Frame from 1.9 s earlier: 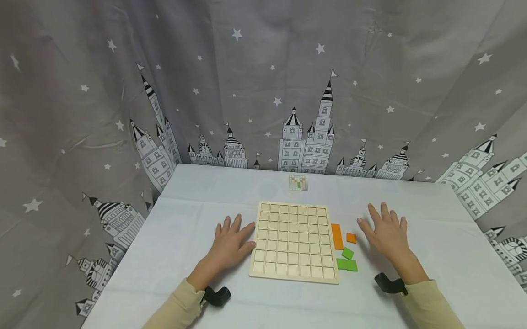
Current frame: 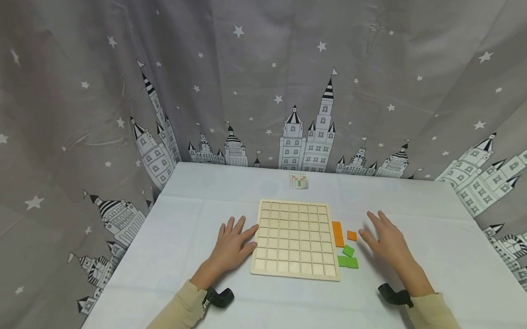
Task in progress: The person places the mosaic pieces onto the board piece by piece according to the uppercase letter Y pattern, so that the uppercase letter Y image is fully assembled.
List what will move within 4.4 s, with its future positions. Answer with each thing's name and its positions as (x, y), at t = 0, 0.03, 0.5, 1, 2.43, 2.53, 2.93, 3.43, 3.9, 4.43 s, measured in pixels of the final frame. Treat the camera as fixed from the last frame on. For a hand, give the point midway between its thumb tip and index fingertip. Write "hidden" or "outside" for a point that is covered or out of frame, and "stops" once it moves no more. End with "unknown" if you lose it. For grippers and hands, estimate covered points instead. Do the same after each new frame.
green square mosaic tile: (348, 250) (348, 250) (348, 250) (348, 250) (349, 249) (348, 249) (348, 249) (348, 247) (344, 241) (327, 236)
right hand: (353, 222) (353, 223) (347, 230) (340, 238) (333, 249) (333, 249) (333, 248) (332, 247) (327, 243) (311, 237)

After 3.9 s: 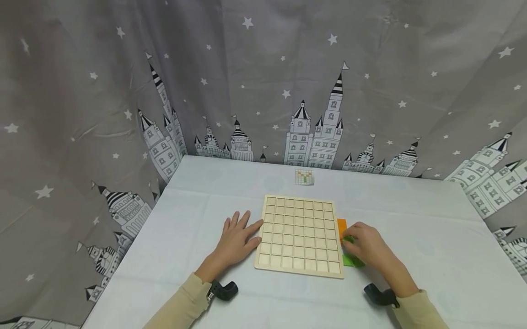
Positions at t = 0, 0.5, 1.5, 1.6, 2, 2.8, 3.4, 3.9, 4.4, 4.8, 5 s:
green square mosaic tile: (349, 239) (332, 233) (304, 244) (304, 244) (301, 248) (301, 251) stops
right hand: (332, 240) (316, 234) (289, 246) (289, 248) (286, 252) stops

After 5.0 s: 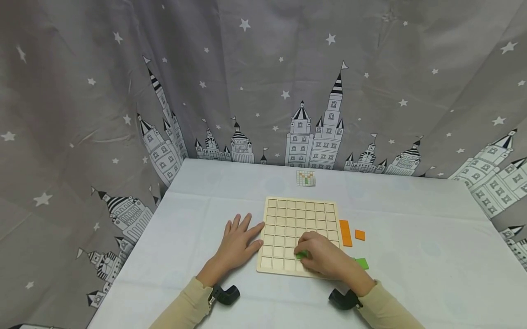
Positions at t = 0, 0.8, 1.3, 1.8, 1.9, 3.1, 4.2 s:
right hand: (288, 256) (324, 252) (342, 258) (346, 263) (346, 263) (349, 261) (346, 253)

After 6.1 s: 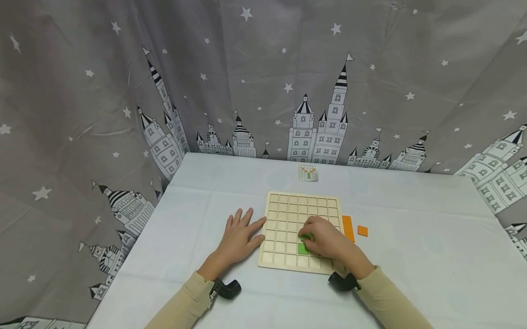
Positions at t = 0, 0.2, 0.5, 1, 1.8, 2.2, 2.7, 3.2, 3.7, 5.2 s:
right hand: (293, 238) (291, 238) (290, 238) (289, 239) (290, 238) (294, 236) (324, 238) (340, 248) (337, 254) (339, 255)

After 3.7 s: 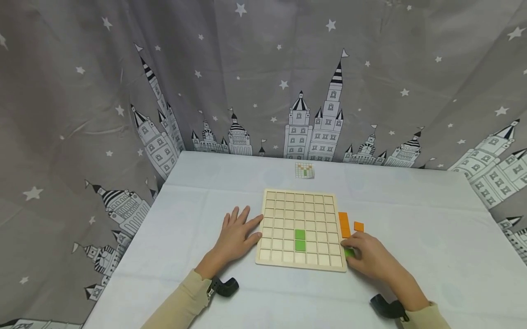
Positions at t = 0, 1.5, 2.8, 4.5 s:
green square mosaic tile: (350, 253) (350, 251) (323, 228) (301, 223)
right hand: (334, 251) (335, 252) (310, 229) (286, 224)

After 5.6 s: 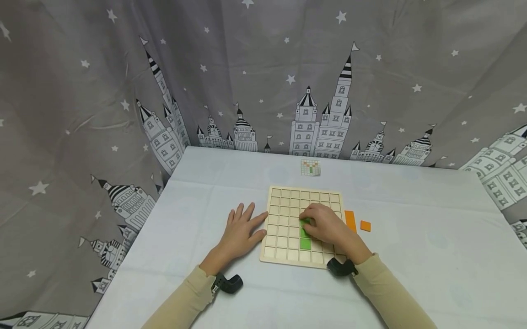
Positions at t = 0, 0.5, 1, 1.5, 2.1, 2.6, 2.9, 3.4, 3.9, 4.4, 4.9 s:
orange square mosaic tile: (366, 226) (366, 226) (365, 225) (365, 225) (365, 226) (364, 227) (364, 227) (365, 226) (364, 225) (360, 225) (353, 220)
right hand: (292, 222) (312, 219) (343, 223) (354, 226) (351, 227) (351, 228) (350, 228) (350, 229) (350, 228) (347, 225) (339, 221)

